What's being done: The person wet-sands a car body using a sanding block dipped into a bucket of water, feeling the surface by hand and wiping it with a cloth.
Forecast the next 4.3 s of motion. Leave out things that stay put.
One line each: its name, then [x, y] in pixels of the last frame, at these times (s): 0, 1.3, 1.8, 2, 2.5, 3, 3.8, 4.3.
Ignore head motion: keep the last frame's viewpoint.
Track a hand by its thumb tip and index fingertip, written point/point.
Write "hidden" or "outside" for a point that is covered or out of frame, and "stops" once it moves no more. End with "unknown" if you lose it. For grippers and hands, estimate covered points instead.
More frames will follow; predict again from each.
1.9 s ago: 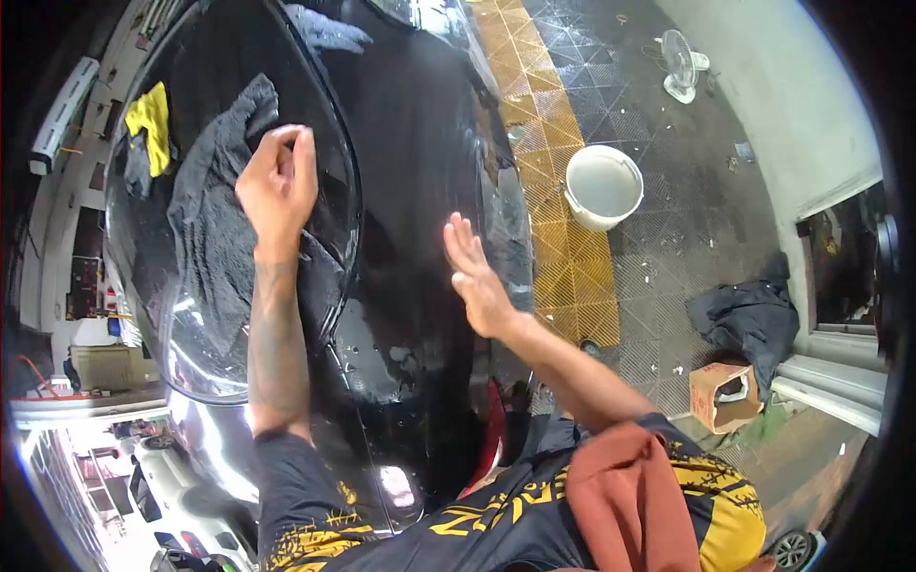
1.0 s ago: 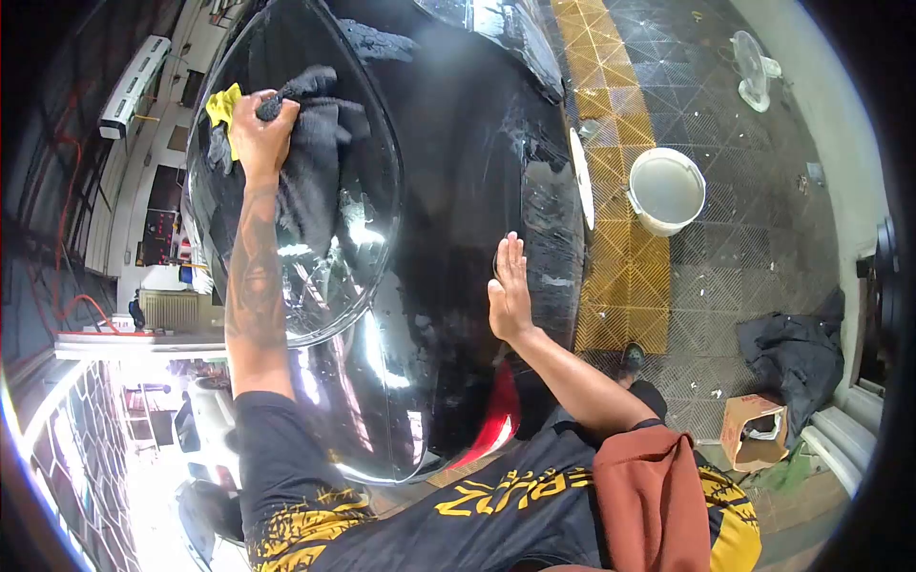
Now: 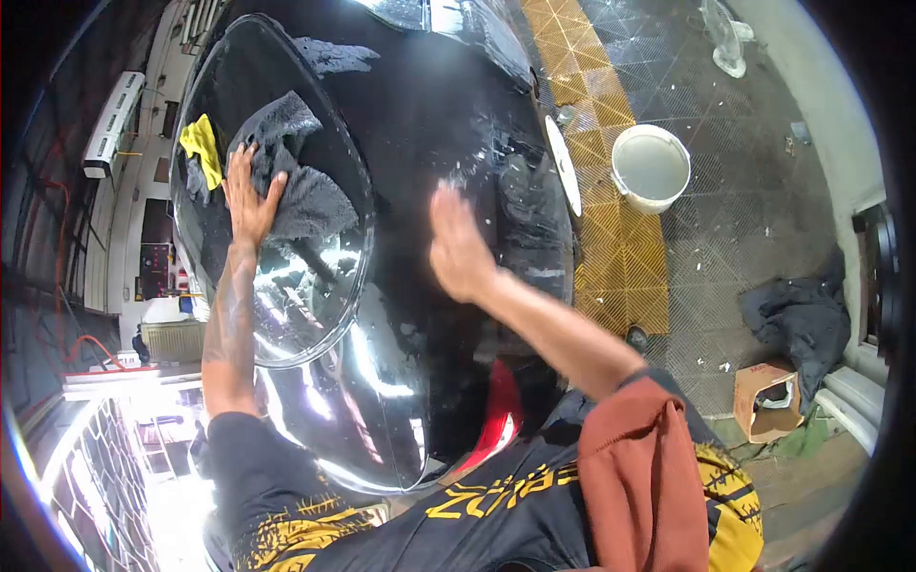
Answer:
right hand: [437, 243]/[444, 196] [472, 189]/[467, 150] [470, 183]/[464, 144] [466, 119]/[463, 94] [471, 159]/[463, 126] [471, 169]/[460, 131] [481, 184]/[467, 145] [463, 127]/[460, 99]

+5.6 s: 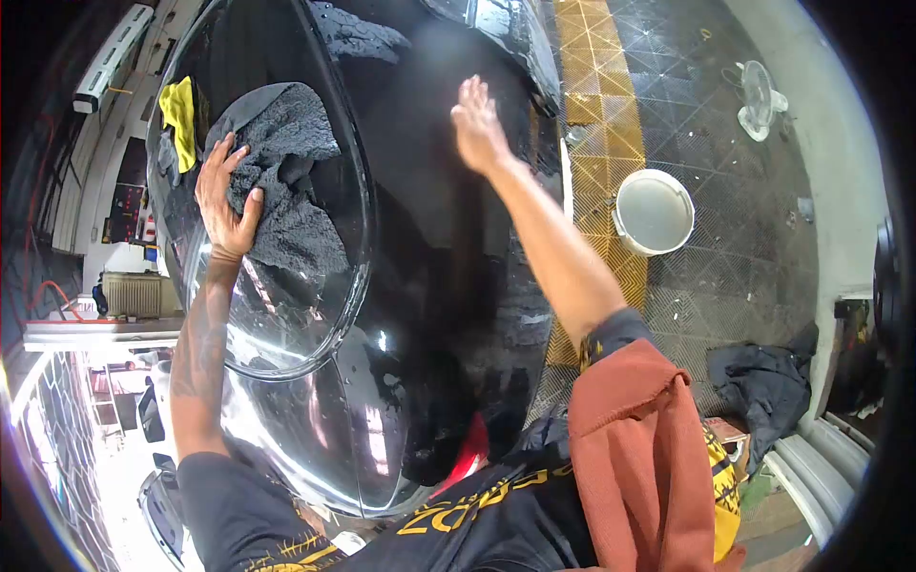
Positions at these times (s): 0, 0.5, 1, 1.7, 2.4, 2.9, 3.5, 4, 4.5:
right hand: [454, 124]/[465, 91] [445, 176]/[449, 134] [464, 138]/[469, 102] [462, 189]/[469, 145] [453, 139]/[468, 103] [451, 153]/[458, 110] [452, 101]/[460, 72] [449, 151]/[454, 110] [465, 174]/[468, 129]

